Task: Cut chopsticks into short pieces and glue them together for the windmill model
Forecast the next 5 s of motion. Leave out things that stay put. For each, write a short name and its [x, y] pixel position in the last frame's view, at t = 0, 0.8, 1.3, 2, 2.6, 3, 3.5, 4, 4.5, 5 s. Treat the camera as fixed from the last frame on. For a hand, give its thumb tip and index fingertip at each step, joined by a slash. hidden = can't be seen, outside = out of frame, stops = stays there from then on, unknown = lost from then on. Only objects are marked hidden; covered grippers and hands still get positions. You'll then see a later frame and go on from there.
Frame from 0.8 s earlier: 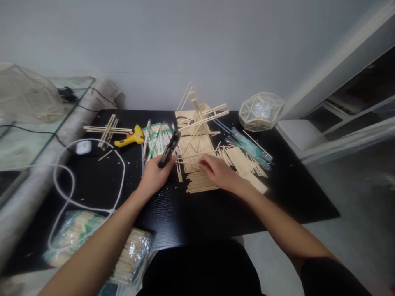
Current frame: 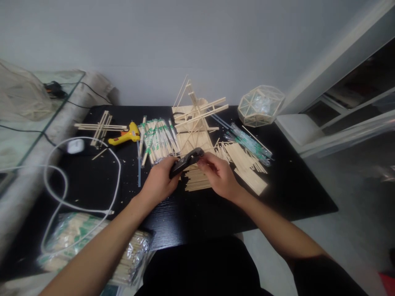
black hand cutter: [186, 162] [186, 162] [185, 162] [185, 161] [186, 161] [185, 161] [187, 161] [187, 162] [188, 162] [179, 155]
wooden chopstick: [201, 161] [200, 160] [199, 161] [200, 163] [211, 182] [214, 183] [215, 186] [217, 187] [218, 187] [212, 187]
left hand: [179, 170]/[181, 166] [180, 171]/[176, 173] [178, 171]/[175, 174] [183, 166]/[172, 179] [185, 165]/[170, 181] [183, 163]/[172, 182] [185, 167]/[174, 168] [185, 168]/[172, 173] [186, 168]/[172, 175] [183, 162]/[182, 176]
right hand: [198, 161]/[194, 164] [197, 162]/[192, 163] [196, 162]/[192, 164] [196, 162]/[192, 165] [196, 161]/[193, 166] [198, 160]/[195, 165] [199, 160]/[199, 166] [199, 161]/[201, 169] [200, 161]/[198, 168] [213, 155]/[212, 153]

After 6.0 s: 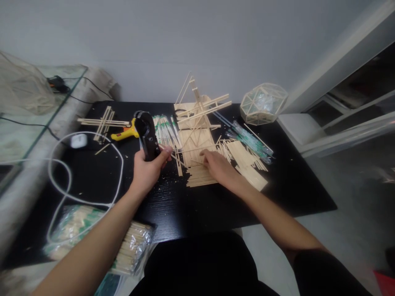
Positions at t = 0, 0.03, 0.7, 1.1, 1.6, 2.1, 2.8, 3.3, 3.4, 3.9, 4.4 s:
black hand cutter: [147, 137] [148, 138] [214, 174] [213, 190] [204, 181] [200, 183] [197, 182] [175, 169] [177, 177] [193, 184] [191, 184]
wooden chopstick: [195, 163] [195, 163] [204, 190] hidden hidden hidden hidden [204, 180] [204, 180] hidden hidden
left hand: [172, 147]/[166, 156] [172, 148]/[167, 156] [199, 178]/[203, 178] [195, 188]/[210, 181] [209, 187]/[208, 179] [208, 189]/[206, 184] [207, 189]/[203, 185] [177, 180]/[173, 166] [175, 186]/[172, 170] [182, 190]/[189, 171] [170, 189]/[184, 174]
right hand: [206, 162]/[199, 158] [207, 161]/[200, 157] [203, 190]/[201, 190] [206, 189]/[201, 189] [205, 189]/[203, 190] [202, 191]/[200, 192] [202, 189]/[197, 189] stops

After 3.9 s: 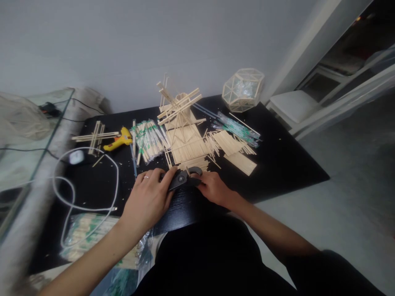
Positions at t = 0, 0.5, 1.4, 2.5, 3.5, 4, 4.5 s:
black hand cutter: [180, 178] [180, 179] [176, 169] [172, 159] [174, 162] [173, 164] [174, 165]
wooden chopstick: hidden hidden [196, 176] [188, 167] [181, 162] stops
left hand: [171, 185]/[175, 168] [161, 186]/[173, 170] [163, 177]/[163, 171] [172, 163]/[164, 175] [173, 167]/[167, 172] stops
right hand: [192, 181]/[185, 181] [191, 181]/[186, 182] [191, 181]/[192, 184] [178, 158]/[178, 163] [177, 160]/[180, 170] [176, 163]/[178, 172] [176, 166]/[180, 174]

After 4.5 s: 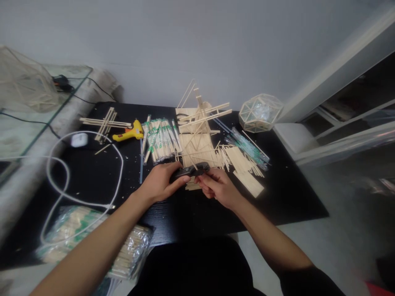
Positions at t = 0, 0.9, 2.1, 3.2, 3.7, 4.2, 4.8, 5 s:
black hand cutter: [188, 172] [191, 179] [191, 175] [188, 170] stops
wooden chopstick: [199, 172] [204, 186] [207, 182] [199, 165] stops
left hand: [189, 176]/[181, 177] [189, 185]/[190, 172] [181, 180]/[179, 180] [182, 175]/[182, 171] [181, 175]/[182, 170] [180, 177]/[183, 170] [178, 178]/[181, 174] [180, 177]/[178, 177]
right hand: [198, 175]/[196, 183] [199, 188]/[204, 185] [216, 158]/[195, 167] [202, 171]/[206, 176] [203, 170]/[204, 177] [203, 171]/[206, 184] [203, 172]/[206, 182] [203, 171]/[204, 180]

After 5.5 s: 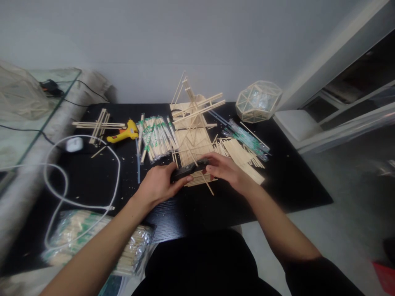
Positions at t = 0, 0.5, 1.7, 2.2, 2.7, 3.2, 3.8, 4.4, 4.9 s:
black hand cutter: [188, 170] [188, 177] [178, 159] [150, 143] [146, 142] [161, 147] [174, 155] [170, 153] [170, 153]
wooden chopstick: [202, 173] [205, 182] [208, 190] [210, 176] [204, 169] [193, 170] [219, 158] [197, 153] [195, 151]
left hand: [188, 177]/[174, 180] [192, 180]/[176, 186] [186, 170]/[183, 171] [168, 154]/[164, 157] [166, 152]/[160, 154] [174, 159]/[173, 161] [179, 163]/[177, 169] [176, 161]/[173, 167] [175, 162]/[173, 167]
right hand: [204, 168]/[199, 162] [196, 170]/[198, 173] [193, 183]/[197, 186] [204, 175]/[203, 172] [189, 175]/[186, 175] [184, 175]/[183, 167] [223, 157]/[224, 157] [209, 154]/[207, 156] [210, 159]/[205, 161]

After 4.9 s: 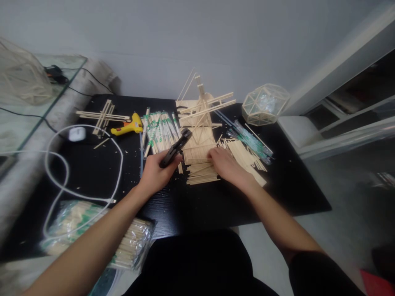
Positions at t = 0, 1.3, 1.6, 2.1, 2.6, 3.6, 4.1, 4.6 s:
black hand cutter: [176, 149] [169, 143] [157, 135] [167, 138] [176, 149] [187, 156] stops
wooden chopstick: [199, 149] [191, 148] [189, 150] [190, 153] [193, 163] [204, 156] stops
left hand: [181, 159]/[178, 164] [176, 153]/[173, 160] [168, 147]/[168, 152] [173, 150]/[169, 155] [182, 157]/[178, 162] [179, 164]/[177, 164] [180, 165]/[177, 165] [180, 165]/[175, 169]
right hand: [213, 158]/[208, 160] [203, 150]/[196, 149] [200, 149]/[198, 152] [202, 153]/[201, 156] [188, 165]/[185, 164] [202, 154]/[200, 162] stops

